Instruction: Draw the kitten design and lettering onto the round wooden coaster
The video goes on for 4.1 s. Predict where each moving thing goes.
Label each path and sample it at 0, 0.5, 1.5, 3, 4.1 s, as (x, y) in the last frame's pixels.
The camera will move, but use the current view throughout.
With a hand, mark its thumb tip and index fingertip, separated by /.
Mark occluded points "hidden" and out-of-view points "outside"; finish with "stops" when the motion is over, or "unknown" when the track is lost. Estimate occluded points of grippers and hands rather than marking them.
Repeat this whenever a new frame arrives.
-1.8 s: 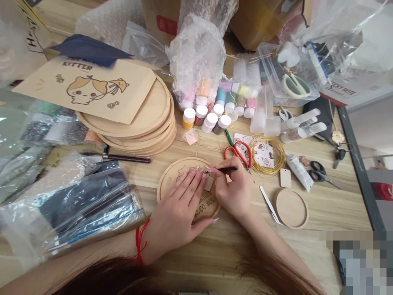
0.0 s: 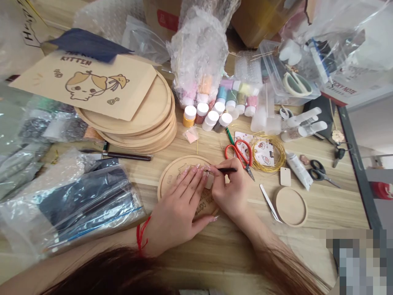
black tweezers: (224, 170) (231, 169) (228, 170) (227, 172) (231, 180)
left hand: (215, 215)/(208, 178) (215, 215)/(208, 177) (214, 215)/(209, 177) (215, 215)/(208, 178) (206, 199)/(208, 171)
right hand: (217, 170)/(216, 172) (220, 168)/(222, 169) (218, 170)/(219, 171) (218, 171)/(219, 172) (218, 181)/(231, 191)

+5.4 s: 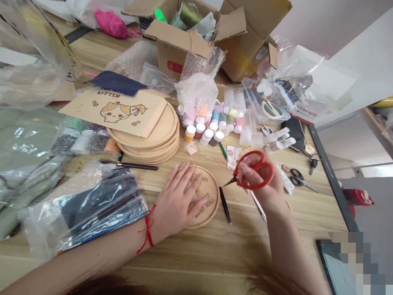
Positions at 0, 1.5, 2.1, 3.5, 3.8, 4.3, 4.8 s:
red-handled scissors: (251, 172) (220, 173) (219, 173) (218, 172) (218, 172) (218, 171) (234, 164)
left hand: (202, 198)/(204, 176) (203, 199)/(203, 176) (203, 199)/(202, 176) (213, 209)/(212, 178) stops
right hand: (241, 168)/(245, 167) (210, 174)/(215, 177) (213, 173)/(216, 177) (210, 175)/(211, 176) (210, 175)/(210, 177) (211, 173)/(209, 177) (235, 155)/(230, 165)

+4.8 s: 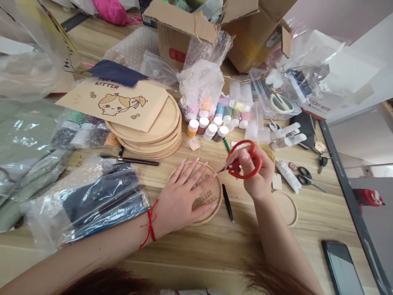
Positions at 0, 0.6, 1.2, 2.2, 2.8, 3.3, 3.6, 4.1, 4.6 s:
black tweezers: (228, 203) (228, 203) (228, 197) (230, 161) (225, 168) (225, 168) (227, 167) stops
red-handled scissors: (241, 161) (235, 158) (235, 155) stops
small rectangular wooden tag: hidden (195, 191) (193, 187) (195, 181) (196, 180) (199, 182) (202, 181) stops
left hand: (214, 205)/(216, 176) (205, 197)/(204, 183) (203, 194)/(193, 177) (203, 190)/(201, 173) (202, 189)/(201, 175) (203, 191)/(204, 181) (203, 192)/(209, 182) (202, 195)/(209, 183) (202, 195)/(207, 182)
right hand: (241, 152)/(235, 162) (234, 161)/(229, 157) (234, 209)/(232, 200) (223, 165)/(226, 161) (221, 166)/(222, 170) (221, 166)/(221, 170) (221, 165)/(224, 169) (223, 164)/(224, 168) (223, 168)/(222, 171)

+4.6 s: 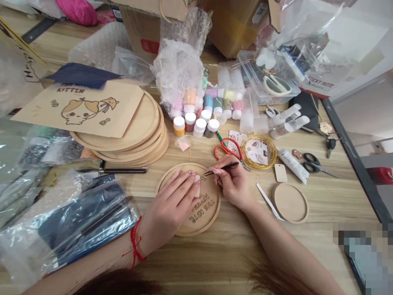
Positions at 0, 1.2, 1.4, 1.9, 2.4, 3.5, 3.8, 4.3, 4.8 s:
left hand: (197, 201)/(201, 185) (199, 200)/(205, 184) (198, 198)/(203, 186) (196, 198)/(195, 183) (202, 202)/(205, 187) (200, 191)/(199, 180) (203, 201)/(202, 183) (204, 205)/(201, 183) (205, 206)/(201, 184)
right hand: (216, 167)/(217, 171) (217, 165)/(220, 167) (219, 165)/(221, 167) (217, 162)/(219, 162) (215, 162)/(218, 163) (215, 161)/(217, 164) (216, 161)/(218, 164) (216, 167)/(217, 170) (211, 171)/(210, 175)

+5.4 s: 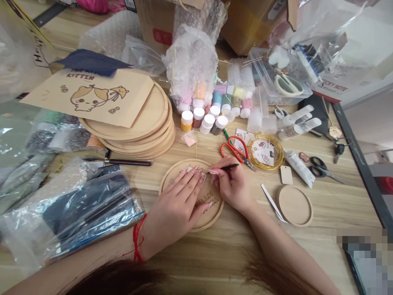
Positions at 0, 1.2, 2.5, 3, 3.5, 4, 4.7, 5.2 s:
black tweezers: (224, 168) (240, 186) (231, 160) (232, 161) (231, 160) (221, 156) (217, 158) (216, 158)
small rectangular wooden tag: (201, 177) (196, 179) (196, 177) (196, 174) (193, 173) (191, 172) stops
round wooden coaster with kitten drawing and lettering: (192, 195) (194, 195) (201, 194) stops
left hand: (209, 204)/(207, 179) (200, 191)/(200, 161) (197, 183)/(196, 175) (200, 191)/(207, 182) (204, 202)/(213, 182) stops
right hand: (216, 169)/(215, 172) (240, 183)/(234, 183) (227, 155)/(226, 161) (227, 154)/(227, 160) (227, 154)/(226, 161) (214, 157)/(217, 155) (209, 160)/(207, 162) (209, 162)/(207, 162)

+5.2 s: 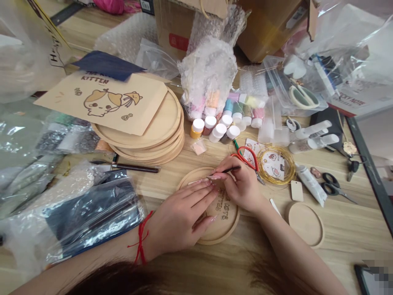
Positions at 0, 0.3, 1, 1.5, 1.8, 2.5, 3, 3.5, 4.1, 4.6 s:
left hand: (212, 216)/(223, 192) (213, 216)/(224, 191) (212, 219)/(219, 195) (211, 217)/(220, 192) (211, 214)/(221, 192) (210, 213)/(221, 192) (210, 213)/(221, 193) (210, 214)/(222, 193) (203, 193)/(200, 181) (201, 189)/(203, 181)
right hand: (219, 173)/(217, 174) (219, 173)/(217, 175) (218, 172)/(218, 179) (225, 172)/(225, 176) (224, 172)/(222, 175) stops

